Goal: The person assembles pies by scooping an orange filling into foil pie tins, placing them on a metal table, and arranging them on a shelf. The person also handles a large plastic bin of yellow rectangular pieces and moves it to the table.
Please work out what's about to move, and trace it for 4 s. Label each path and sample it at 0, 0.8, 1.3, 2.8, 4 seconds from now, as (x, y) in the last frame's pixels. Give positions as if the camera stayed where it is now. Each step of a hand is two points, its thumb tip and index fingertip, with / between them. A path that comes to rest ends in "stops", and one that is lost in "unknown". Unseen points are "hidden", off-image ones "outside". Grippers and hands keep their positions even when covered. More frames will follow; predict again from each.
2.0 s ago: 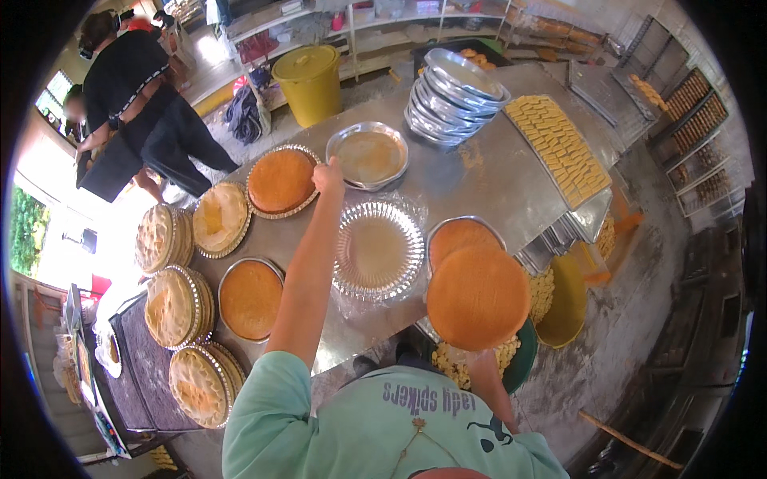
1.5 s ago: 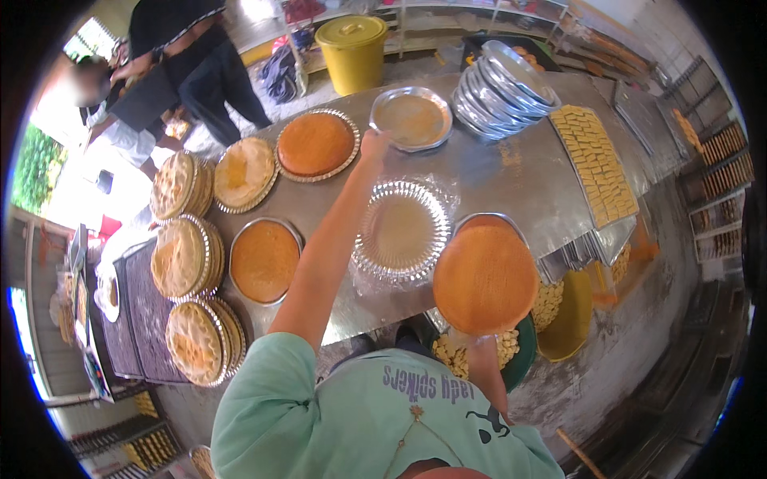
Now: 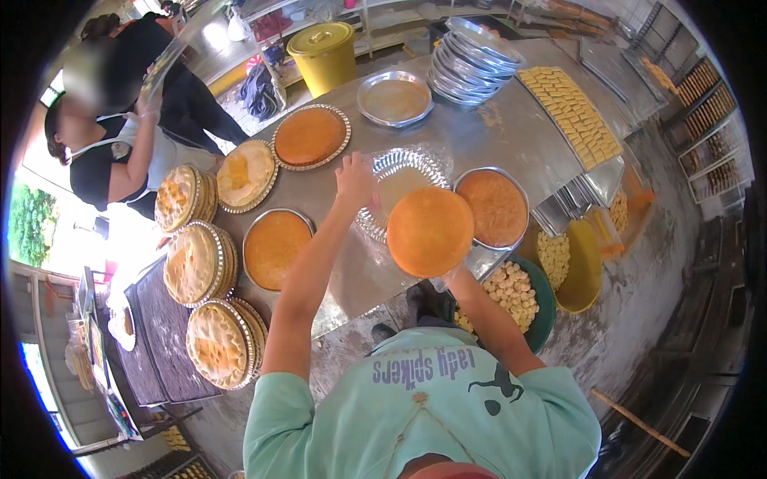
round golden cake: (430, 231) (349, 282) (294, 316) (275, 429) (187, 303)
fluted foil plate: (401, 193) (364, 214) (297, 311) (280, 420) (189, 314)
left hand: (374, 178)/(369, 165) (348, 276)/(344, 230) (264, 320)/(279, 293) (253, 469)/(248, 452) (295, 463)/(299, 454)
right hand: (446, 211)/(419, 199) (370, 226)/(349, 197) (368, 272)/(364, 237) (300, 396)/(293, 387) (190, 303)/(192, 298)

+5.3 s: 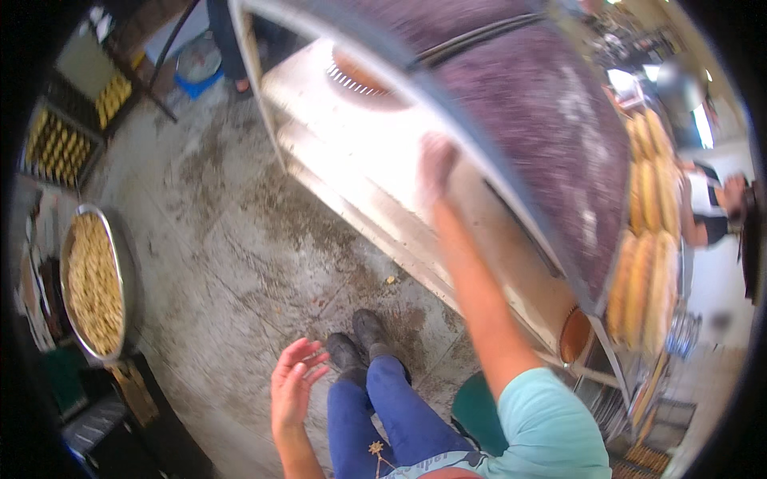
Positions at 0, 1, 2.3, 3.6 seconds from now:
round golden cake: (652, 282) (652, 282) (678, 332) (668, 362)
round metal baking pan: (653, 283) (653, 283) (678, 334) (671, 358)
left hand: (301, 366)/(304, 342) (654, 391)/(649, 376) (670, 355)/(671, 351) (666, 375)/(669, 369)
right hand: (440, 124)/(446, 112) (638, 416)/(647, 406) (671, 372)/(684, 347) (657, 372)/(680, 351)

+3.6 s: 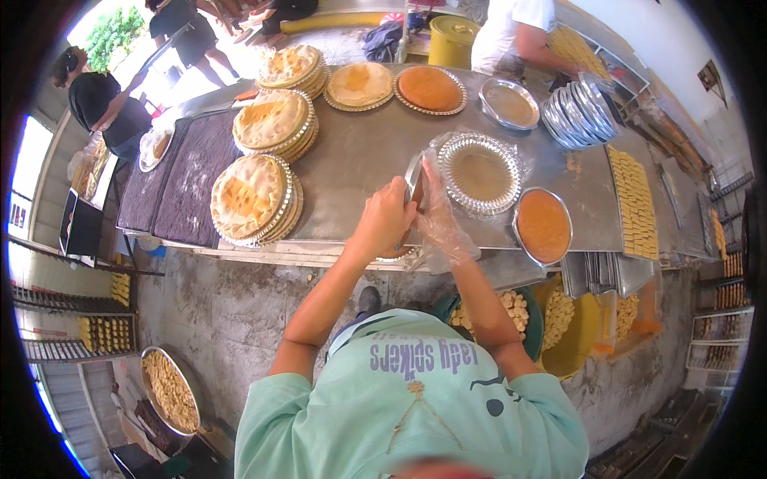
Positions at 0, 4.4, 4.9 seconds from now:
round metal baking pan: (413, 180) (511, 103) (511, 103)
left hand: (412, 203)/(400, 197) (464, 151)/(473, 135) (470, 142)/(469, 128)

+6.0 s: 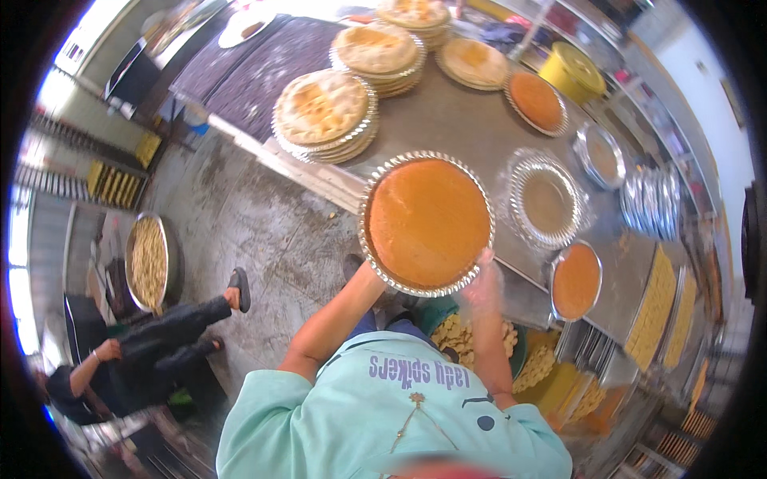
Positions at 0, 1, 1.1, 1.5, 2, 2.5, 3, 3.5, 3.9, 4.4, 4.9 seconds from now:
round golden cake: (429, 223) (259, 168) (258, 149) (276, 107) (281, 99) hidden hidden hidden hidden hidden hidden
round golden cake: (576, 281) (576, 281) (576, 281) (576, 281) (576, 281) (576, 281) (576, 281) (576, 281) (570, 280) (570, 284) (471, 194)
round metal baking pan: (575, 283) (575, 283) (575, 283) (575, 283) (575, 283) (575, 283) (575, 283) (575, 283) (568, 281) (570, 285) (470, 191)
fluted foil plate: (427, 224) (261, 171) (259, 151) (277, 108) (282, 101) hidden hidden hidden hidden hidden hidden
left hand: (400, 209)/(424, 209) (237, 287)/(248, 277) (238, 290)/(249, 282) (242, 287)/(254, 281) (241, 282)/(253, 276) (222, 250)/(233, 241) (279, 199)/(299, 186) (441, 234)/(456, 225) (490, 255)/(498, 248) (502, 246)/(508, 239) (432, 182)/(431, 181)
right hand: (479, 246)/(475, 231) (279, 170)/(283, 165) (273, 153)/(277, 144) (282, 115)/(286, 106) (292, 100)/(295, 100) (292, 238)/(294, 233) (415, 249)/(423, 236) (554, 302)/(560, 299) (564, 316)/(563, 310) (576, 332)/(579, 318) (511, 231)/(521, 211)

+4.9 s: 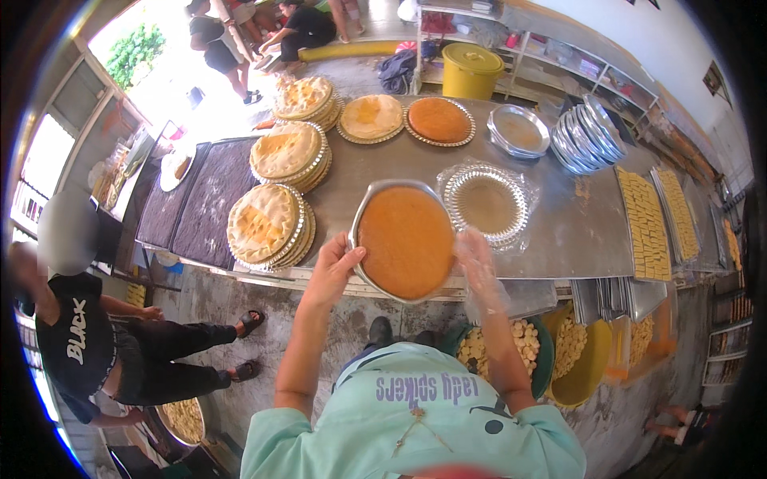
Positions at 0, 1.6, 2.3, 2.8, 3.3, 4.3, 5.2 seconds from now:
round golden cake: (405, 241) hidden (455, 244) (527, 269) (532, 306) (509, 260) (269, 356)
round metal baking pan: (403, 239) (408, 225) (423, 237) (466, 153) (520, 129) stops
fluted foil plate: (485, 205) (485, 205) (485, 205) (485, 205) (485, 205) (495, 197) (283, 345)
left hand: (365, 251)/(366, 249) (411, 230)/(399, 228) (436, 254)/(433, 240) (418, 143)/(419, 146) (495, 129)/(489, 127) (481, 179)/(483, 163) (249, 379)/(262, 358)
right hand: (457, 252)/(460, 229) (401, 231)/(424, 190) (445, 236)/(428, 223) (532, 273)/(518, 258) (530, 311)/(520, 300) (517, 244)/(512, 231) (276, 343)/(284, 323)

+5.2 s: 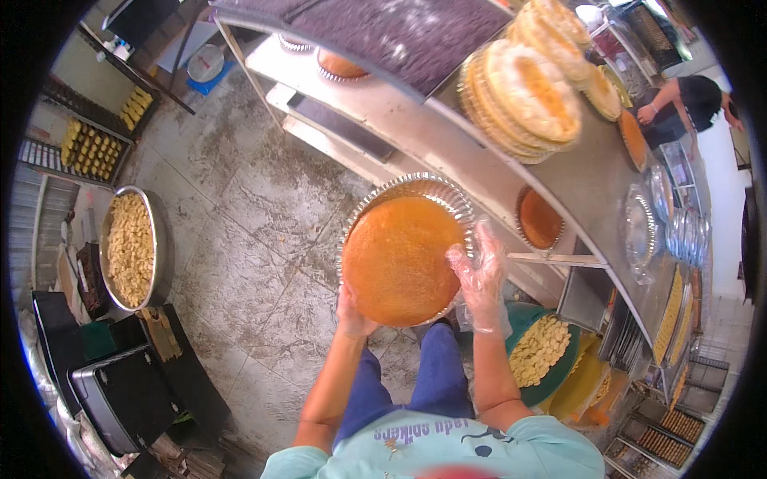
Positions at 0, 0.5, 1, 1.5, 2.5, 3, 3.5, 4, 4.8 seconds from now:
round golden cake: (401, 260) (364, 244) (374, 248) (384, 220) (482, 231) (482, 251) (525, 216) (539, 180) (540, 154)
fluted foil plate: (407, 247) (369, 241) (377, 250) (384, 220) (481, 231) (481, 250) (523, 217) (536, 182) (536, 157)
left hand: (340, 285)/(371, 255) (315, 255)/(338, 242) (345, 263)/(352, 254) (367, 219)/(369, 211) (430, 180)/(426, 160) (433, 185)/(429, 163) stops
right hand: (453, 249)/(478, 225) (390, 240)/(398, 221) (407, 239)/(426, 222) (410, 231)/(412, 225) (486, 255)/(490, 247) (484, 277)/(488, 267) (526, 236)/(530, 233) (548, 191)/(550, 187) (544, 168)/(544, 167)

